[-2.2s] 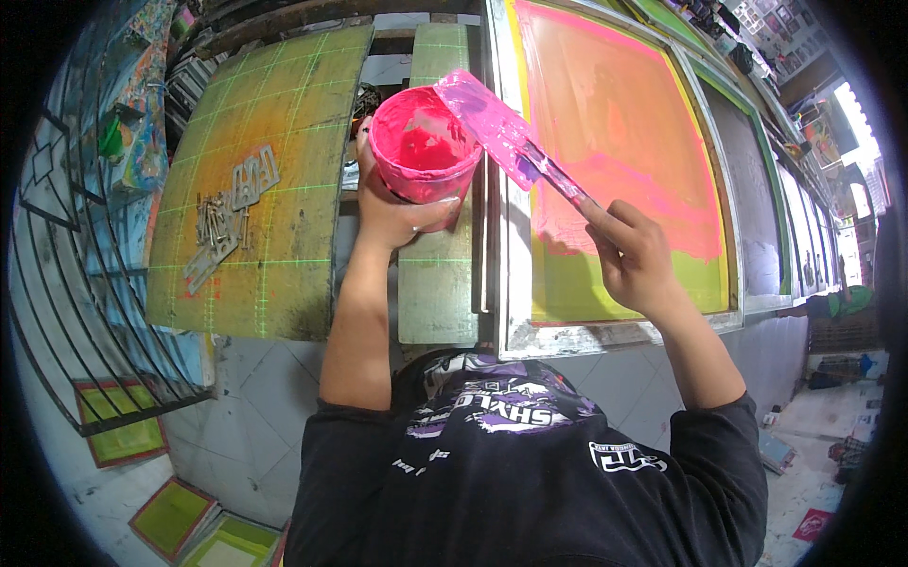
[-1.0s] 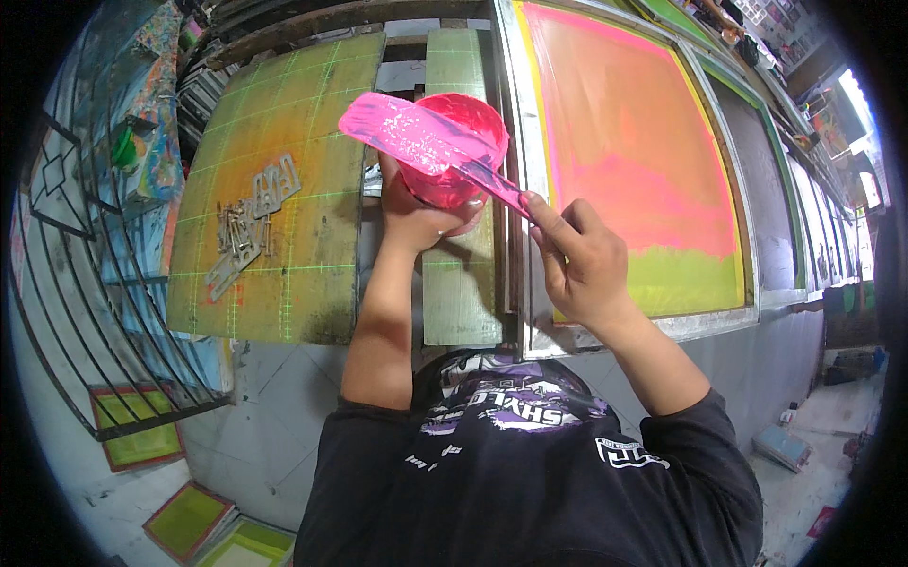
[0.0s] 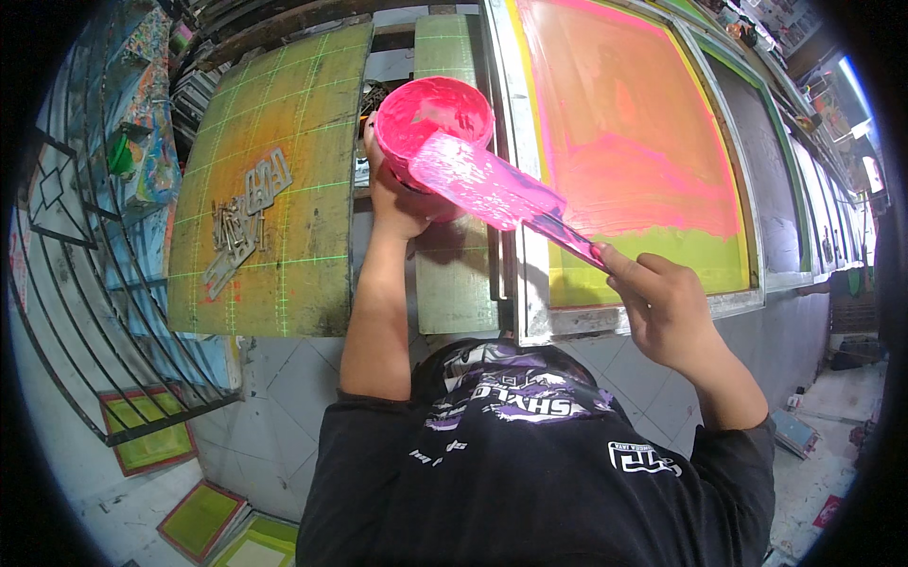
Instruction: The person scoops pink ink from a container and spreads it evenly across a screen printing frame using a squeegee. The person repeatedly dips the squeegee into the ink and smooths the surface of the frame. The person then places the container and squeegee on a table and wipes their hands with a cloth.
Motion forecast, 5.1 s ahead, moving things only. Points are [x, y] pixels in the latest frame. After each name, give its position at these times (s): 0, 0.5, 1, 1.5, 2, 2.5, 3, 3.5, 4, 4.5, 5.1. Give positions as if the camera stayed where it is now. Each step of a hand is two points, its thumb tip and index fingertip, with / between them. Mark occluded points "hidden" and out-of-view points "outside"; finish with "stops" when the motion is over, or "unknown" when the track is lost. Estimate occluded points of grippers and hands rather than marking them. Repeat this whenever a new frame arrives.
pink ink container: [433, 139] [446, 149] [475, 186] [484, 196] [478, 184] [473, 177] [467, 167] [467, 158] [457, 134] [457, 127] [448, 128]
ink-covered spatula: [511, 201] [649, 145] [607, 169] [602, 206] [585, 189] [531, 158] [537, 150] [574, 165] [598, 145] [561, 201] [588, 225]
left hand: [460, 190]/[386, 121] [466, 205]/[401, 117] [477, 224]/[449, 130] [486, 226]/[454, 124] [484, 229]/[431, 117] [474, 232]/[415, 111] [472, 227]/[412, 106] [471, 213]/[409, 101] [478, 185]/[392, 96] [482, 184]/[392, 97] [480, 178]/[393, 106]
right hand: [623, 285]/[603, 246] [731, 234]/[729, 188] [730, 217]/[692, 173] [716, 241]/[690, 212] [698, 198]/[682, 172] [640, 188]/[600, 152] [665, 184]/[635, 148] [682, 223]/[662, 187] [682, 233]/[671, 199] [683, 273]/[653, 234] [718, 266]/[692, 234]

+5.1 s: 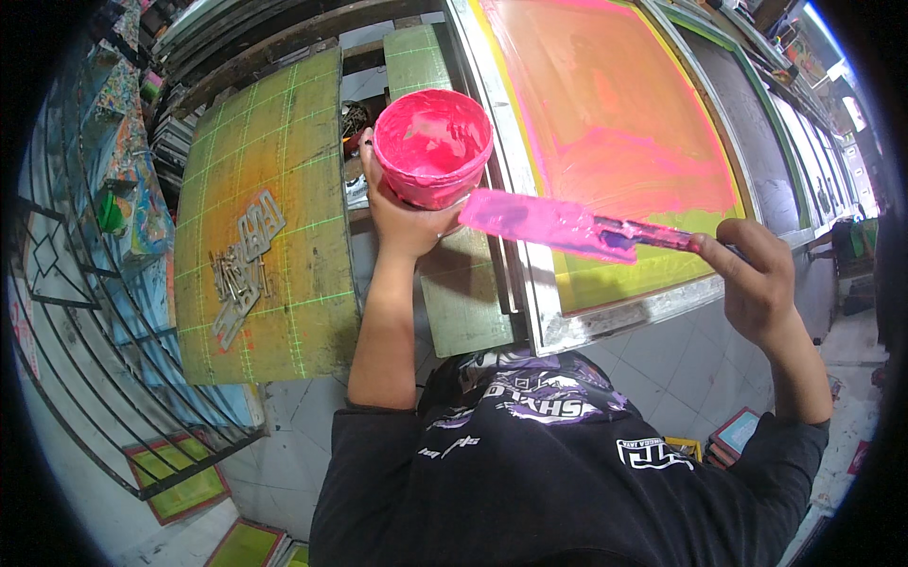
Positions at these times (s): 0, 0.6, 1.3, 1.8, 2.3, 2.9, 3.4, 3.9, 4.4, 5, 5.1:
pink ink container: [433, 147] [441, 160] [433, 162] [428, 158] [433, 156] [434, 157] [428, 156] [410, 167] [343, 203] stops
ink-covered spatula: [589, 231] [559, 193] [489, 169] [518, 197] [576, 247] [486, 178] [554, 242] [731, 191] [756, 185] [735, 161] [730, 159]
left hand: [473, 194]/[373, 133] [472, 215]/[380, 140] [471, 206]/[376, 140] [468, 205]/[376, 142] [469, 205]/[375, 144] [474, 205]/[381, 145] [469, 211]/[377, 146] [448, 212]/[390, 165] [372, 222]/[324, 197] stops
right hand: [723, 253]/[695, 228] [642, 245]/[625, 239] [601, 258]/[567, 215] [645, 289]/[604, 250] [695, 316]/[662, 282] [575, 250]/[551, 233] [637, 309]/[617, 291] [758, 267]/[758, 243] [792, 195]/[793, 184] [774, 156]/[770, 145] [769, 152]/[765, 142]

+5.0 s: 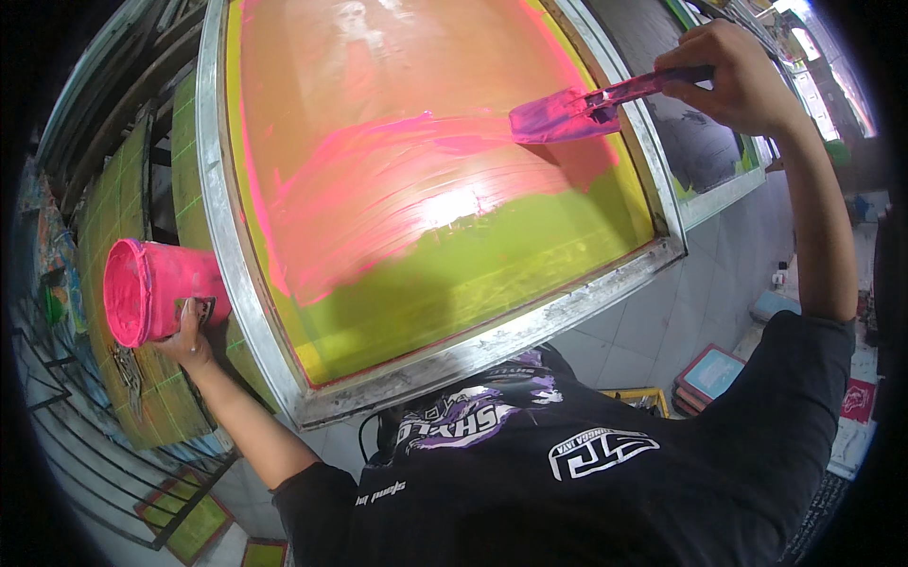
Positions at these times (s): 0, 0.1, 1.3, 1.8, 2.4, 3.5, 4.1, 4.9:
ink-covered spatula: [596, 105] [583, 105] [592, 91] [487, 78] [417, 69] [574, 117] [589, 153] [563, 162]
right hand: [672, 86]/[663, 69] [659, 81]/[650, 65] [670, 76]/[663, 58] [568, 35]/[565, 26] outside [678, 72]/[665, 43] [681, 125]/[671, 103] [647, 125]/[643, 107]

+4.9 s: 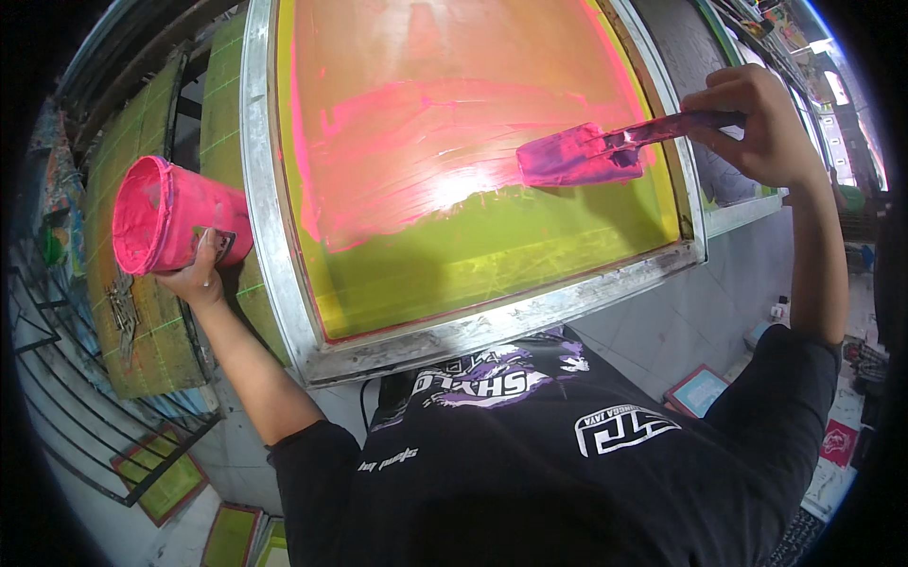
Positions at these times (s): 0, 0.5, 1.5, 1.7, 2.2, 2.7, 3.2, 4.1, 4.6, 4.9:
pink ink container: [179, 217] [191, 189] [353, 105] [360, 114] [345, 139] [340, 136] [343, 150] [347, 154] [329, 92] [322, 87]
ink-covered spatula: [613, 146] [479, 161] [563, 138] [560, 101] [545, 123] [509, 40] outside outside outside [545, 86]
left hand: [203, 230]/[155, 224] [226, 197]/[159, 204] [420, 154]/[280, 125] [423, 164]/[284, 134] [409, 185]/[290, 140] [406, 186]/[287, 141] [403, 191]/[304, 123] [412, 201]/[288, 155] [397, 136]/[236, 111] [400, 127]/[224, 106]
right hand: [695, 126]/[693, 109] [604, 163]/[602, 138] [634, 191]/[655, 196] [630, 141]/[657, 160] [620, 185]/[638, 191] [577, 61]/[600, 78] outside outside [674, 57]/[680, 23] [723, 141]/[739, 134]

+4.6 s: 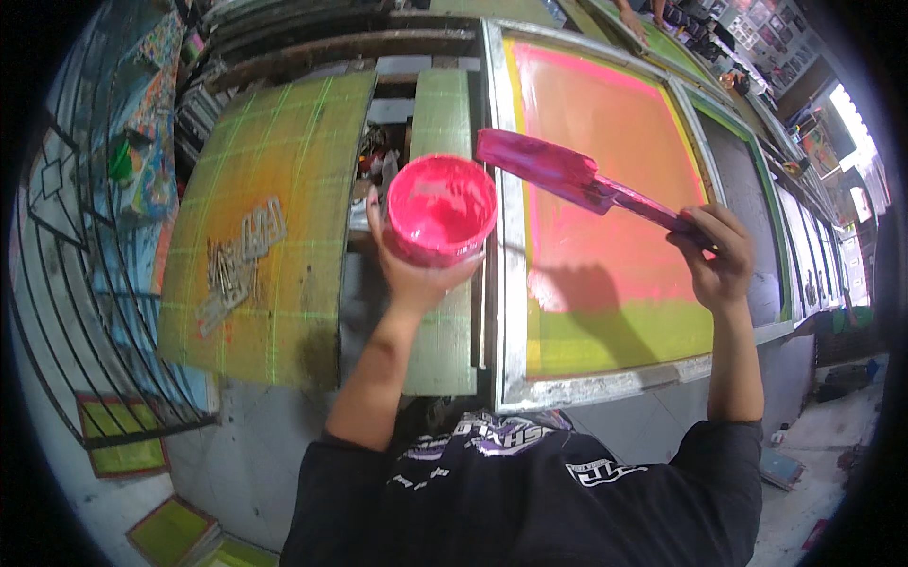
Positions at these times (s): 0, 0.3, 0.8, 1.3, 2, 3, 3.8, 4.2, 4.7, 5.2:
pink ink container: [441, 211] [440, 208] [415, 209] [412, 215] [421, 217] [415, 215] [364, 248] [366, 246] stops
ink-covered spatula: [589, 186] [579, 254] [669, 270] [620, 242] [581, 156] [687, 186] [669, 110] [668, 93] [678, 105] [673, 108]
left hand: [477, 258]/[370, 193] [482, 254]/[367, 188] [453, 251]/[376, 192] [448, 254]/[382, 199] [461, 257]/[386, 187] [451, 255]/[381, 198] [395, 265]/[327, 246] [395, 263]/[329, 242] [399, 261]/[337, 240] [401, 261]/[338, 241]
right hand: [669, 237]/[677, 213] [687, 297]/[693, 293] [721, 291]/[726, 284] [680, 251]/[689, 245] [627, 178]/[627, 179] [721, 251]/[719, 240] [671, 138]/[671, 139] [675, 118]/[676, 122] [676, 127]/[676, 128] [671, 131]/[668, 132]

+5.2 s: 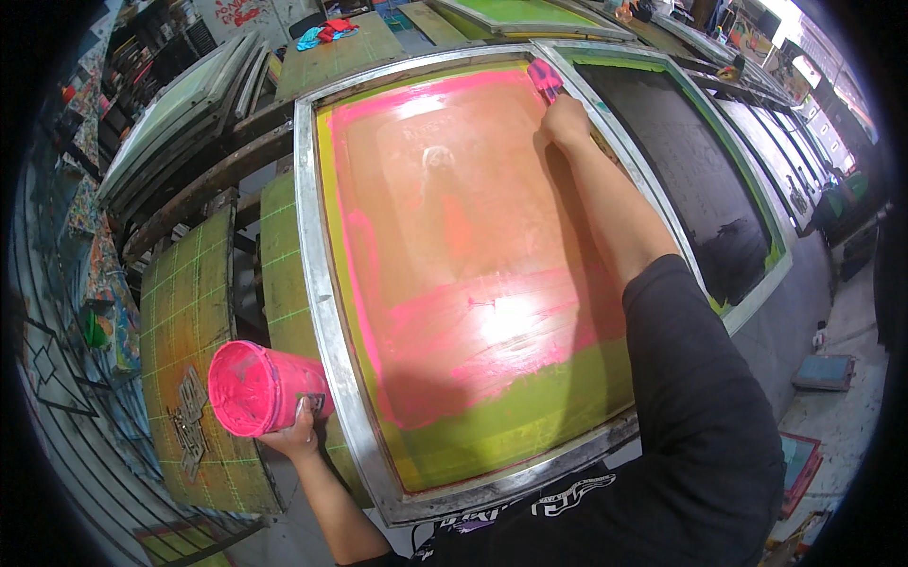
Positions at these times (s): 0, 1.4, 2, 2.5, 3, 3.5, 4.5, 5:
pink ink container: [267, 388] [271, 385] [275, 379] [285, 371] stops
ink-covered spatula: [548, 82] [494, 85] [438, 91] [381, 88] [375, 106] [491, 76] [426, 99] [374, 106]
left hand: [294, 398]/[243, 394] [303, 395]/[246, 391] [322, 389]/[247, 382] [332, 377]/[242, 379] [323, 380]/[237, 384] [311, 385]/[244, 378] [329, 375]/[237, 386] [335, 379]/[234, 391]
right hand: [554, 112]/[555, 113] [507, 109]/[507, 109] [453, 114]/[454, 111] [389, 110]/[393, 107] [385, 128]/[388, 125] [480, 100]/[500, 102] [435, 125]/[434, 118] [384, 124]/[388, 117]

